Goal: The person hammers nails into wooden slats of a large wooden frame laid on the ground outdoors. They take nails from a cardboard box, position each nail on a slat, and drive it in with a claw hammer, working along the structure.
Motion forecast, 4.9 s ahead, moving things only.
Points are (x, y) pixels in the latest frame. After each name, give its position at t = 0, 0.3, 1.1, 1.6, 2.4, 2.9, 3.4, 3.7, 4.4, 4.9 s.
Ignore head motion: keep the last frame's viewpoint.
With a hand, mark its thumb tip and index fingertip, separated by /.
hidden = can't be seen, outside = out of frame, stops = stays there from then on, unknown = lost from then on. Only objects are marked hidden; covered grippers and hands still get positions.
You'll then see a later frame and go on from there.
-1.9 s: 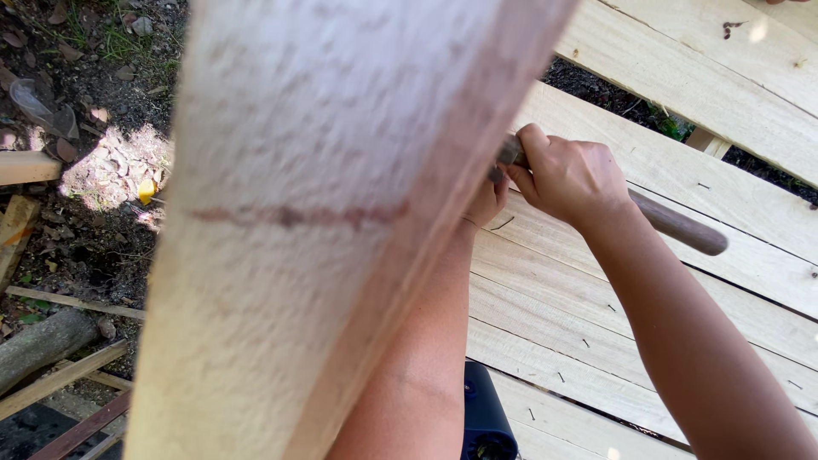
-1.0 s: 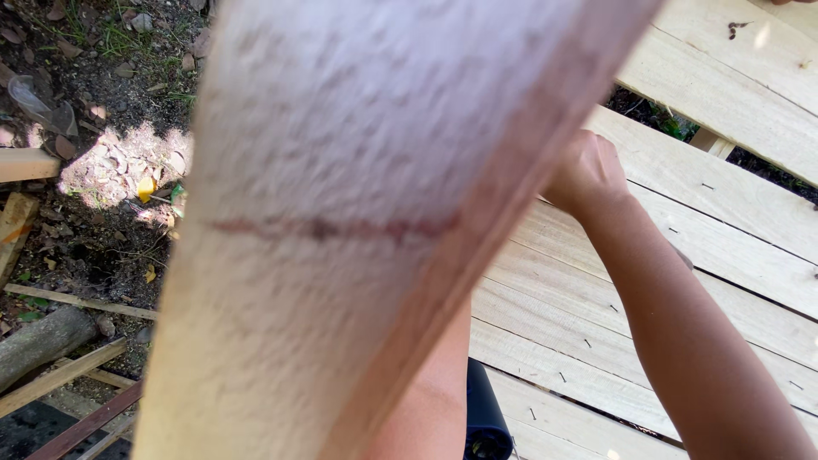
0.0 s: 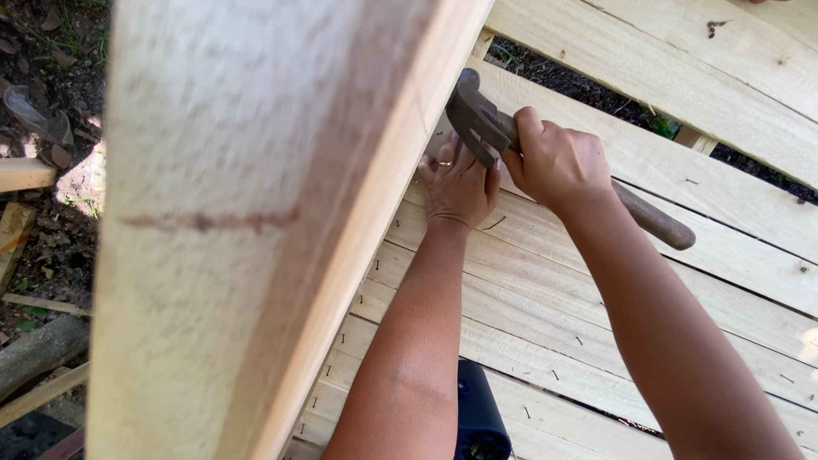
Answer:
claw hammer with wooden handle: (537, 151) (540, 166) (545, 126) (523, 259) (488, 290) (452, 377) (440, 404) (433, 408) (464, 377) (503, 320)
small metal nail: hidden hidden hidden hidden hidden hidden hidden hidden (419, 348) (433, 305)
left hand: (494, 164)/(490, 140) (491, 176)/(486, 131) (491, 163)/(485, 118) (470, 148)/(466, 105) (433, 312)/(418, 281) (377, 388)/(372, 386) (364, 339)/(360, 342) (344, 381)/(342, 382) (413, 345)/(421, 349) (437, 303)/(435, 299)
right hand: (506, 147)/(530, 134) (513, 170)/(533, 154) (520, 135)/(544, 128) (505, 247)/(515, 254) (480, 262)/(485, 271) (436, 365)/(446, 353) (421, 401)/(429, 388) (411, 405)/(423, 395) (438, 370)/(451, 359) (490, 282)/(495, 292)

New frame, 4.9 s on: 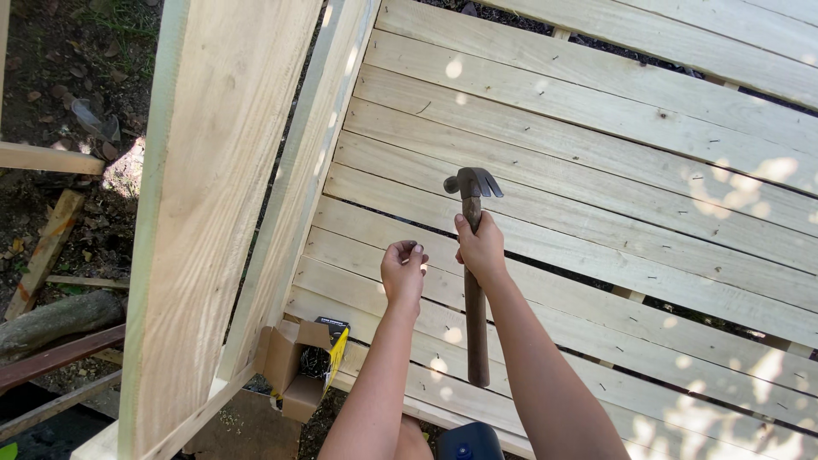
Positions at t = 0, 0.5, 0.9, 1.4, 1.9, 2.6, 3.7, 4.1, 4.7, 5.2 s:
claw hammer with wooden handle: (474, 249) (479, 167) (490, 137) (482, 140) (491, 139) (484, 139) (493, 139) stops
loose pale wooden slat: (575, 17) (575, 17) (575, 17) (575, 17) (574, 36) (570, 22) stops
small metal nail: (415, 250) (398, 147) (403, 106) (436, 12) (420, 9) (397, 6) (396, 11) (396, 7) (399, 1) (404, 1)
left hand: (418, 248)/(416, 246) (411, 155)/(406, 155) (413, 123)/(410, 122) (439, 34)/(435, 28) (434, 44)/(442, 14) (395, 23)/(394, 32) (396, 24)/(396, 30) (395, 22)/(391, 20) (400, 17)/(396, 19) (406, 19)/(401, 23)
right hand: (457, 214)/(465, 227) (459, 137)/(470, 149) (482, 105)/(493, 117) (470, 114)/(486, 123) (484, 113)/(494, 124) (477, 113)/(488, 126) (487, 115)/(497, 127) stops

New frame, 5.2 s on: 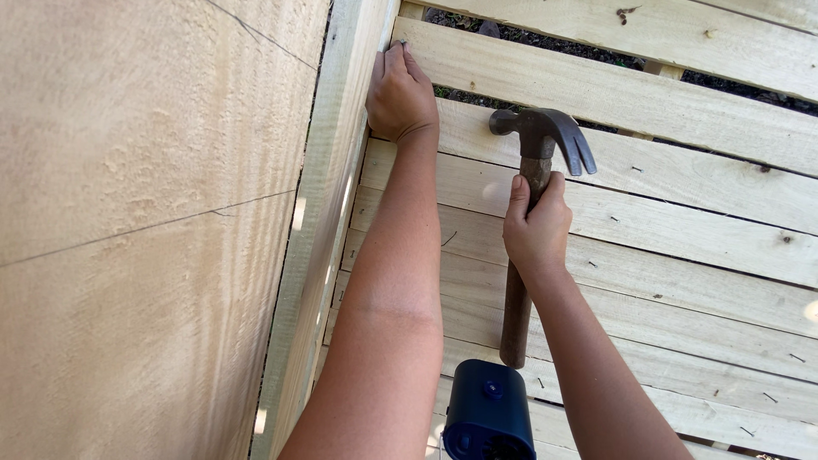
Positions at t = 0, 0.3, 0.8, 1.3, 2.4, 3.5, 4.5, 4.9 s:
claw hammer with wooden handle: (530, 202) (496, 116) (463, 93) (494, 115) (475, 100) (531, 145) (534, 159) (534, 159)
left hand: (405, 45)/(399, 46) (408, 46)/(404, 47) (419, 52)/(415, 54) (420, 47)/(415, 43) (454, 137)/(447, 79) (465, 141)/(451, 139) (451, 131)/(446, 127) (451, 129)/(446, 127)
right hand: (516, 179)/(530, 186) (479, 112)/(495, 112) (449, 87)/(475, 89) (478, 101)/(498, 109) (463, 79)/(476, 91) (507, 130)/(539, 105) (458, 130)/(460, 123) (460, 140)/(458, 133)

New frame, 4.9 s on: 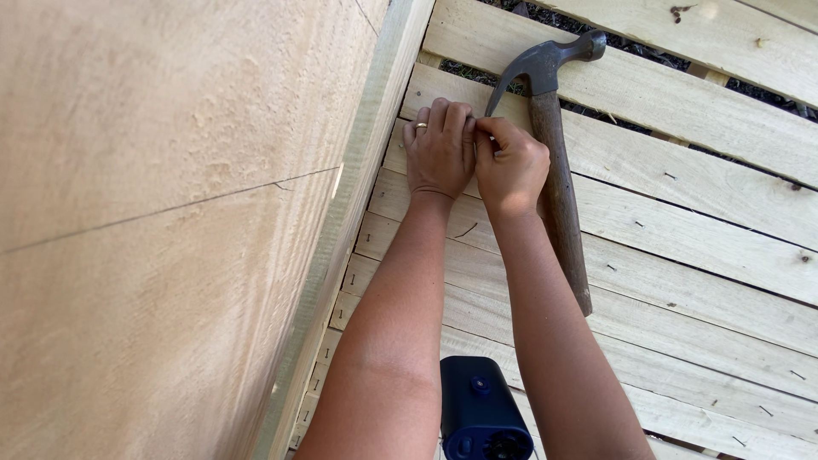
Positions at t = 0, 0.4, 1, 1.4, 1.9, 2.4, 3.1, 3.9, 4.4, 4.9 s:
claw hammer with wooden handle: (553, 153) (550, 138) (547, 123) (541, 123) (530, 133) (527, 137) (534, 127) (533, 125) (527, 127) (520, 128)
small metal nail: (472, 120) (470, 116) (469, 90) (461, 103) (454, 122) (456, 133) (467, 142) (466, 138) (443, 87) (433, 75)
left hand: (471, 117)/(466, 114) (470, 115)/(466, 111) (468, 91)/(463, 87) (460, 109)/(457, 97) (454, 127)/(451, 118) (456, 136)/(452, 130) (472, 145)/(461, 139) (467, 140)/(462, 132) (447, 91)/(441, 82) (431, 72)/(429, 74)
right hand: (480, 128)/(479, 121) (527, 141)/(568, 118) (528, 115)/(567, 93) (522, 128)/(560, 102) (508, 143)/(547, 120) (509, 152)/(546, 130) (515, 145)/(553, 123) (514, 144)/(551, 122) (508, 146)/(544, 125) (502, 148)/(537, 126)

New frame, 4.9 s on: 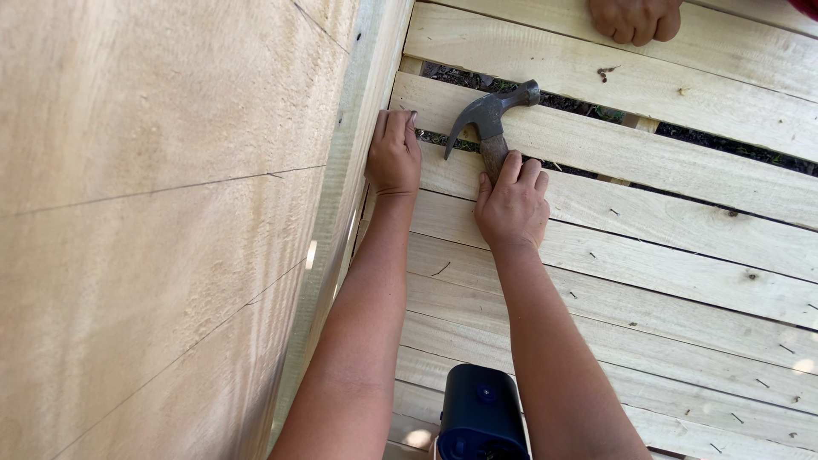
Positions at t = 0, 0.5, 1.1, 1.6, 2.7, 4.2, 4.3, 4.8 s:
claw hammer with wooden handle: (496, 160) (495, 158) (496, 160) (499, 159) (469, 141) (472, 149) (481, 147) (456, 153)
small metal nail: (413, 118) (402, 104) (404, 97) (405, 96) hidden hidden hidden hidden
left hand: (411, 115)/(409, 117) (408, 111)/(405, 109) (403, 96)/(396, 93) (406, 96)/(402, 98) (414, 97)/(411, 101) (453, 171)/(437, 126) (455, 176)/(438, 130) (450, 168)/(436, 130)
right hand: (483, 177)/(514, 155) (483, 177)/(513, 156) (484, 178)/(514, 156) (486, 176)/(519, 157) (451, 142)/(471, 153) (454, 146)/(469, 153) (457, 145)/(473, 153) (443, 156)/(462, 169)

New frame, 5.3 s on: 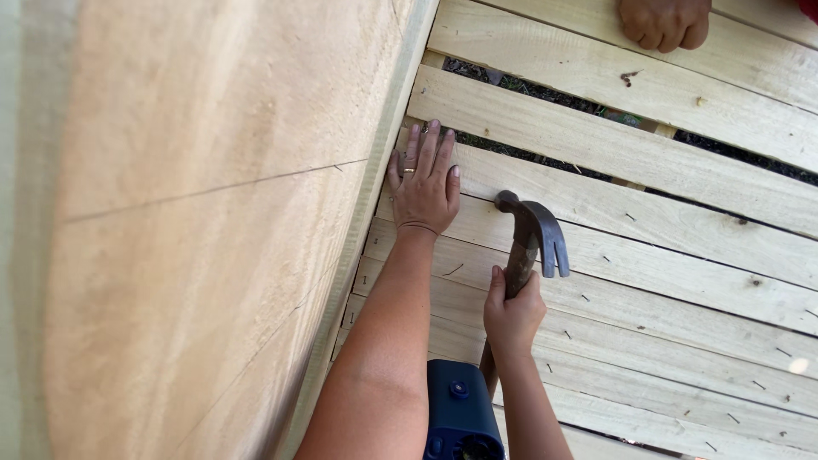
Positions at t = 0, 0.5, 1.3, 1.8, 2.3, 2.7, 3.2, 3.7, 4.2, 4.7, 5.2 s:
claw hammer with wooden handle: (518, 275) (494, 264) (506, 232) (521, 199) (492, 352) (497, 331) (515, 308) (517, 305) (505, 306) (495, 318) (484, 332)
small metal nail: hidden hidden hidden hidden hidden hidden hidden hidden hidden (373, 430) (429, 327)
left hand: (453, 169)/(448, 130) (442, 155)/(444, 112) (436, 204)/(429, 164) (428, 305)/(419, 269) (429, 287)/(420, 252) (434, 302)/(421, 270) (359, 440)/(364, 438) (378, 413)/(380, 415) (369, 422)/(363, 429) (388, 425)/(381, 431) (428, 332)/(432, 320)
right hand: (497, 268)/(508, 276) (481, 259)/(497, 262) (494, 226)/(509, 228) (509, 189)/(525, 191) (475, 351)/(488, 349) (482, 317)/(498, 325) (501, 295)/(516, 304) (502, 289)/(518, 299) (489, 293)/(506, 302) (478, 303)/(497, 313) (470, 322)/(486, 326)

